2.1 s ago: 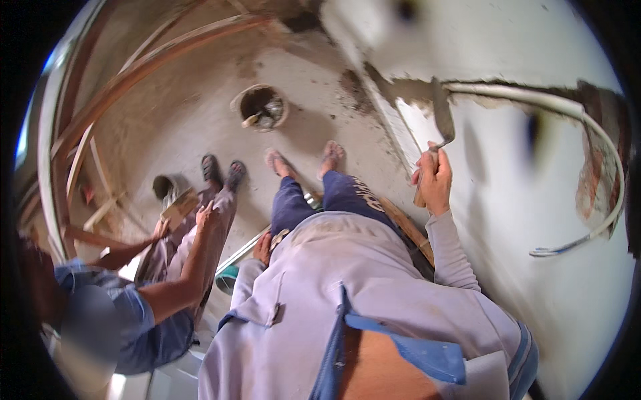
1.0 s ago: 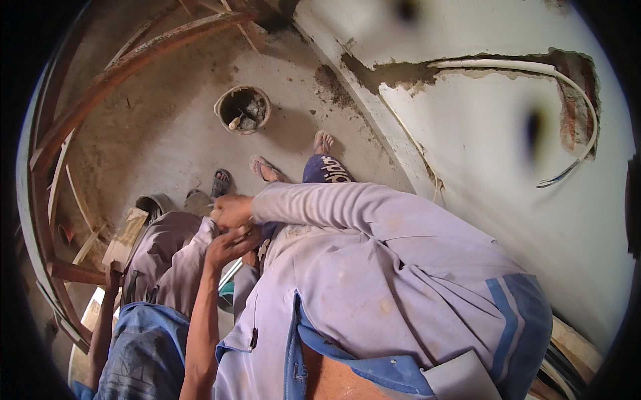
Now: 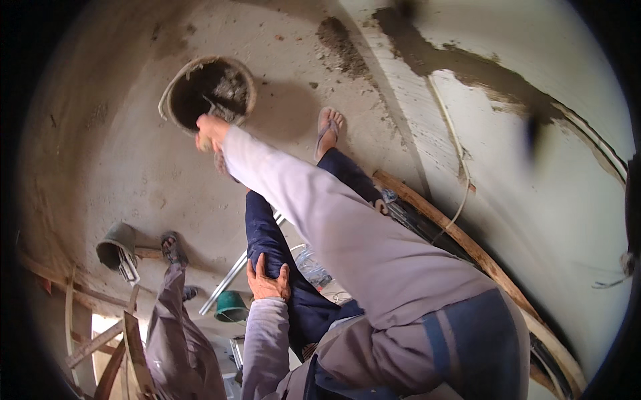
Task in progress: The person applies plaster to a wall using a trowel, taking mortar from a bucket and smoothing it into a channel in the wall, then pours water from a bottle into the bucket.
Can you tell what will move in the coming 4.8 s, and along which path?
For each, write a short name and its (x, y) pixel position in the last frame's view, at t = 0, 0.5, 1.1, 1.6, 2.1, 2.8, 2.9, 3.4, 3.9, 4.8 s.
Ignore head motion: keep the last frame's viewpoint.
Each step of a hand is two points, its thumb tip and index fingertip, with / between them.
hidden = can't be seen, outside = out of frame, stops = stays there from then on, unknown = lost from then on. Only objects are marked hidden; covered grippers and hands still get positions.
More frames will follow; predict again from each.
pointed steel trowel with pale wooden handle: (212, 108) (442, 93) (542, 129) (566, 201) (494, 114) (566, 154) (580, 179) (466, 102) (249, 106) (221, 112)
left hand: (287, 265)/(264, 251) (290, 256)/(263, 244) (303, 257)/(284, 244) (293, 264)/(278, 249) (298, 293)/(278, 281) (301, 260)/(281, 245) (286, 264)/(266, 250) (260, 287)/(232, 258) (246, 272)/(230, 258) (219, 272)/(204, 257)
right hand: (205, 119)/(208, 122) (413, 113)/(415, 117) (502, 146)/(498, 141) (520, 204)/(515, 198) (458, 136)/(464, 128) (529, 166)/(529, 156) (538, 187)/(538, 174) (428, 129)/(435, 116) (264, 130)/(269, 116) (222, 151)/(231, 133)

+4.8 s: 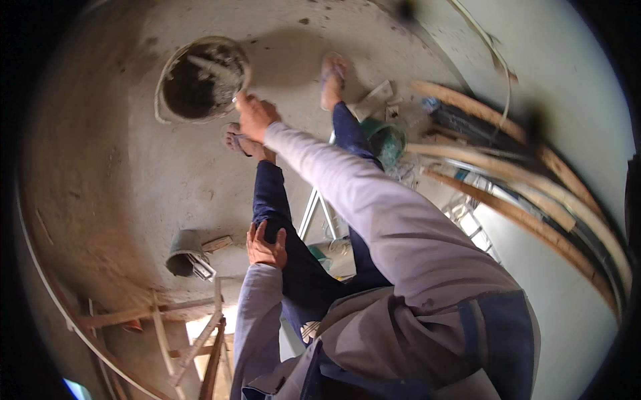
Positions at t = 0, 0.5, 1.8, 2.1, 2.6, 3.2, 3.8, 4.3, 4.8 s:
pointed steel trowel with pale wooden handle: (226, 79) (366, 134) (411, 207) (371, 247) (404, 260) (359, 281) (336, 287) (354, 286) (373, 278)
clear plastic bottle with green label: hidden hidden hidden hidden (297, 266) (268, 240) (222, 208) (266, 238) (283, 264)
right hand: (247, 115)/(249, 94) (350, 175)/(355, 168) (386, 232)/(389, 222) (356, 266)/(357, 263) (387, 280)/(389, 278) (337, 305)/(338, 299) (316, 299)/(314, 297) (337, 305)/(338, 299) (354, 299)/(353, 296)

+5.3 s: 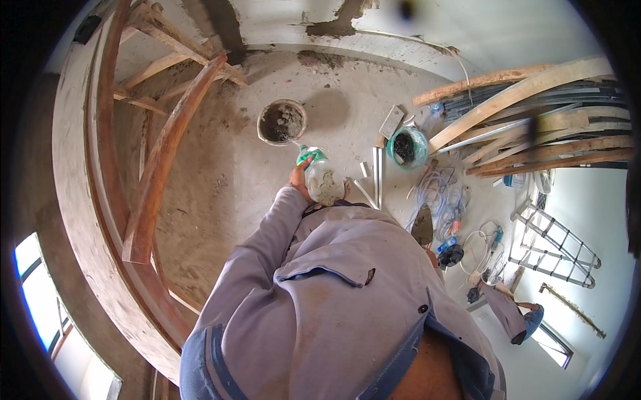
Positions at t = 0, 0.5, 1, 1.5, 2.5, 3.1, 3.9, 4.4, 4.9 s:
pointed steel trowel with pale wooden handle: (423, 229) (423, 222) (415, 226) (414, 219) (361, 123) (307, 123) (297, 123) (289, 119) (290, 123)
clear plastic bottle with green label: (319, 173) (319, 171) (326, 178) (323, 178) (35, 199) (74, 168) hidden hidden hidden
left hand: (311, 156)/(323, 160) (311, 152)/(323, 158) (317, 160)/(330, 167) (317, 160)/(327, 166) (41, 178)/(32, 218) (205, 162)/(165, 166) (338, 190)/(324, 189) stops
right hand: (412, 254)/(413, 251) (413, 251)/(412, 247) (412, 256)/(411, 253) (415, 250)/(415, 247) (371, 148)/(372, 145) (313, 129)/(318, 131) (313, 130)/(310, 123) (303, 125)/(297, 120) (300, 130)/(299, 127)

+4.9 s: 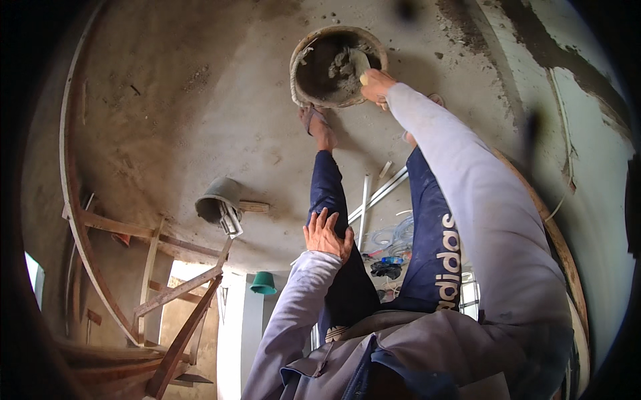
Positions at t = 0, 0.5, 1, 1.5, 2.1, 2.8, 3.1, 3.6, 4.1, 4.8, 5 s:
pointed steel trowel with pale wooden handle: (361, 67) (350, 76) (363, 89) (372, 80) (383, 70) (356, 78) (374, 68) (368, 73) (373, 69) (356, 89) (360, 86)
right hand: (367, 91)/(368, 82) (351, 73)/(347, 76) (374, 106)/(373, 112) (381, 90)/(380, 88) (401, 96)/(398, 81) (376, 83)/(368, 91) (370, 82)/(378, 89) (381, 90)/(384, 88) (380, 94)/(380, 87) (361, 95)/(362, 105) (361, 103)/(368, 105)

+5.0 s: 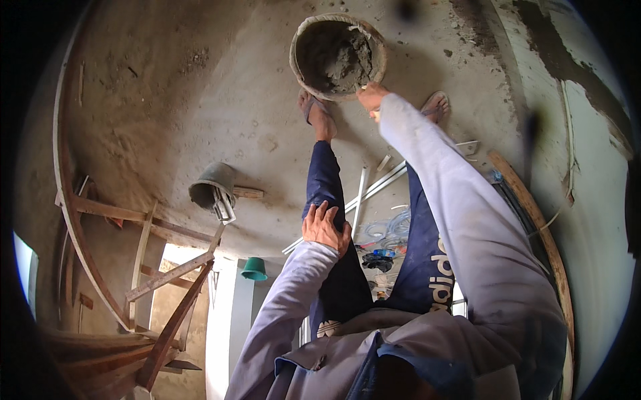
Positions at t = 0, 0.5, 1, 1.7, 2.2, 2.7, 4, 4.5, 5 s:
pointed steel trowel with pale wooden handle: (355, 81) (347, 79) (354, 90) (366, 94) (533, 268) hidden hidden hidden hidden
left hand: (345, 226)/(333, 209) (343, 227)/(333, 209) (339, 230)/(328, 212) (328, 222)/(319, 203) (312, 189)/(299, 172) (334, 213)/(320, 204) (332, 228)/(317, 211) (346, 230)/(330, 213) (340, 232)/(325, 213)
right hand: (356, 98)/(363, 100) (368, 96)/(368, 93) (354, 111)/(361, 114) (376, 128)/(382, 117) (528, 300)/(536, 282) unknown

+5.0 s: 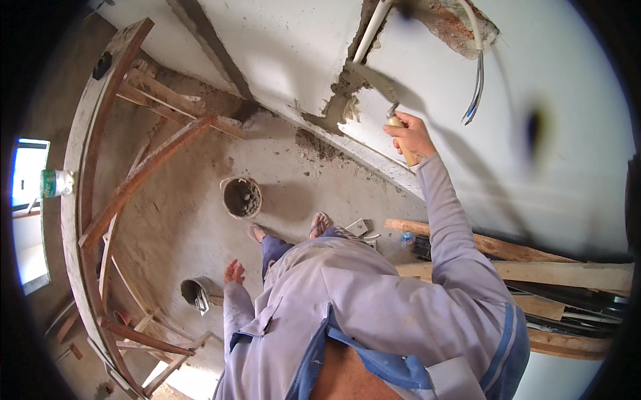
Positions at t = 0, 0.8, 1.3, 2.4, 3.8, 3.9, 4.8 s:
pointed steel trowel with pale wooden handle: (387, 95) (396, 89) (400, 85) (392, 94) (382, 105) (372, 103) (389, 104)
left hand: (238, 266)/(234, 261) (239, 277)/(236, 273) (242, 290)/(239, 285) (235, 290)/(233, 285) (239, 296)/(236, 290) (242, 295)/(239, 289) (239, 287)/(236, 282)
right hand: (383, 130)/(387, 119) (395, 127)/(407, 112) (396, 124)/(397, 117) (390, 123)/(397, 127) (379, 136)/(385, 141) (374, 132)/(381, 136) (382, 134)/(390, 139)

